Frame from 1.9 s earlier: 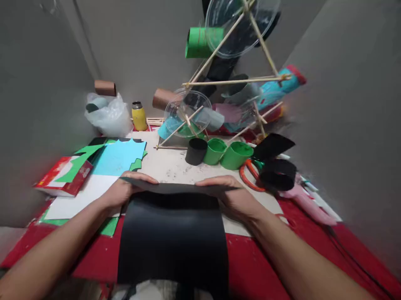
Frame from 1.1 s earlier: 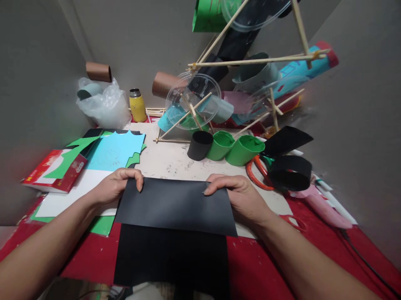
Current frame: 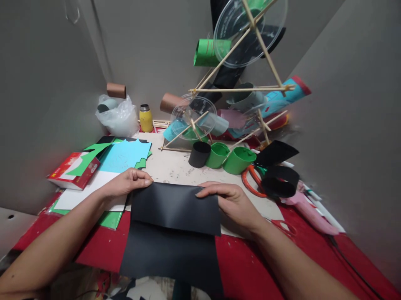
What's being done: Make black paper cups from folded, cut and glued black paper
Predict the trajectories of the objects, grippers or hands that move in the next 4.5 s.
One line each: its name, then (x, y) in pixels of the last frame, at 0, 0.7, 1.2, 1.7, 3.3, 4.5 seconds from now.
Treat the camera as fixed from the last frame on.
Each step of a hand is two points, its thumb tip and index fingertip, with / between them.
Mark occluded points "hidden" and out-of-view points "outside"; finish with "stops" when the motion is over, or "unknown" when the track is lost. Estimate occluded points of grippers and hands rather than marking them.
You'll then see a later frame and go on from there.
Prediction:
black paper sheet: (174, 228) (172, 234) (178, 185) (174, 197) hidden (181, 209)
left hand: (154, 184)/(153, 190) (183, 195)/(169, 204) (151, 150)/(152, 153) (141, 168)/(143, 166) (101, 182)/(111, 163) (140, 222)/(156, 217)
right hand: (206, 195)/(198, 198) (204, 197)/(196, 197) (229, 173)/(203, 179) (198, 198)/(191, 196) unknown

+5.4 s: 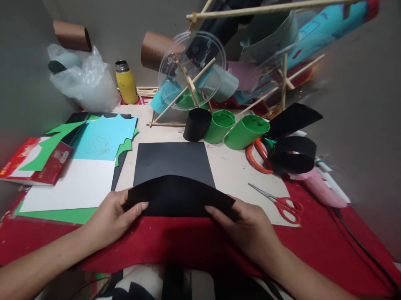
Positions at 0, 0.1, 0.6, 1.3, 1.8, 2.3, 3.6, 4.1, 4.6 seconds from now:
black paper sheet: (175, 183) (176, 182) (175, 181) (170, 182) (170, 180) (173, 183) (171, 221) (174, 225) (177, 227)
left hand: (148, 203)/(137, 216) (148, 202)/(137, 214) (144, 195)/(148, 181) (161, 226)/(179, 206) (190, 259)/(194, 208) (145, 229)/(142, 191) (132, 242)/(139, 226) (122, 232)/(121, 205) (138, 234)/(146, 215)
right hand: (209, 205)/(207, 208) (210, 204)/(207, 197) (210, 196)/(211, 171) (206, 196)/(206, 175) (207, 193)/(208, 174) (211, 195)/(209, 177) (227, 206)/(222, 180) (218, 238)/(202, 215) (228, 231)/(211, 211)

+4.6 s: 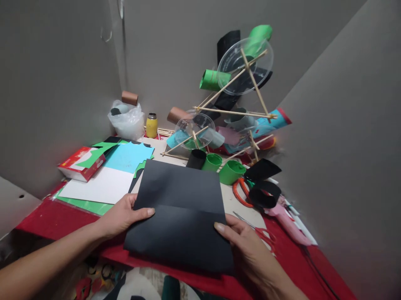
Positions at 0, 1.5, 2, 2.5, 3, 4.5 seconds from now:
black paper sheet: (180, 217) (186, 217) (190, 208) (190, 223) (187, 227) (200, 224)
left hand: (156, 211)/(159, 207) (159, 194)/(156, 201) (160, 188)/(158, 199) (156, 199)/(163, 210) (154, 194)/(166, 190) (183, 204)/(172, 212)
right hand: (213, 224)/(204, 213) (209, 210)/(213, 216) (225, 188)/(208, 182) (206, 209)/(204, 215) (206, 209)/(206, 217) (215, 205)/(215, 213)

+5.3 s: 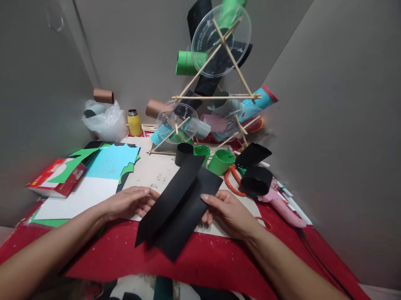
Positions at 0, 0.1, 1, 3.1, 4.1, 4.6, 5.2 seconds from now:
black paper sheet: (180, 208) (182, 215) (162, 215) (172, 226) (174, 226) (167, 227) (167, 232)
left hand: (151, 190)/(157, 197) (143, 180)/(155, 182) (112, 183)/(101, 157) (151, 193)/(155, 185) (149, 195)/(160, 193) (137, 190)/(151, 188) (161, 224)/(168, 190)
right hand: (200, 195)/(201, 212) (199, 195)/(203, 211) (176, 180)/(189, 192) (196, 190)/(191, 189) (215, 202)/(196, 193) (169, 210)/(161, 191) (178, 218)/(170, 196)

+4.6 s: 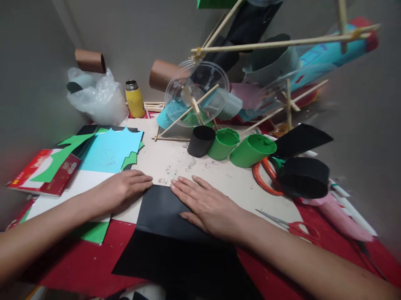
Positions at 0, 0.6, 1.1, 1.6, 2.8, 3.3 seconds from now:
black paper sheet: (180, 238) (180, 242) (185, 248) (183, 244) (204, 260) (178, 227)
left hand: (140, 190)/(158, 187) (172, 231)/(179, 189) (160, 233)/(167, 193) (163, 238)/(171, 197) (185, 185)/(179, 194) (156, 150)/(163, 158)
right hand: (181, 212)/(170, 189) (192, 221)/(181, 194) (213, 234)/(208, 201) (205, 224)/(197, 194) (181, 200)/(213, 207) (234, 207)/(249, 232)

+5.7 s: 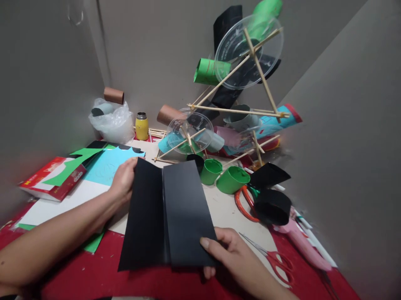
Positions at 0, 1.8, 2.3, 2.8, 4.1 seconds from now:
black paper sheet: (168, 217) (181, 221) (186, 221) (188, 226) (174, 236)
left hand: (142, 156)/(145, 156) (167, 181)/(167, 173) (171, 182)/(171, 175) (168, 175)/(166, 184) (171, 190)/(171, 197)

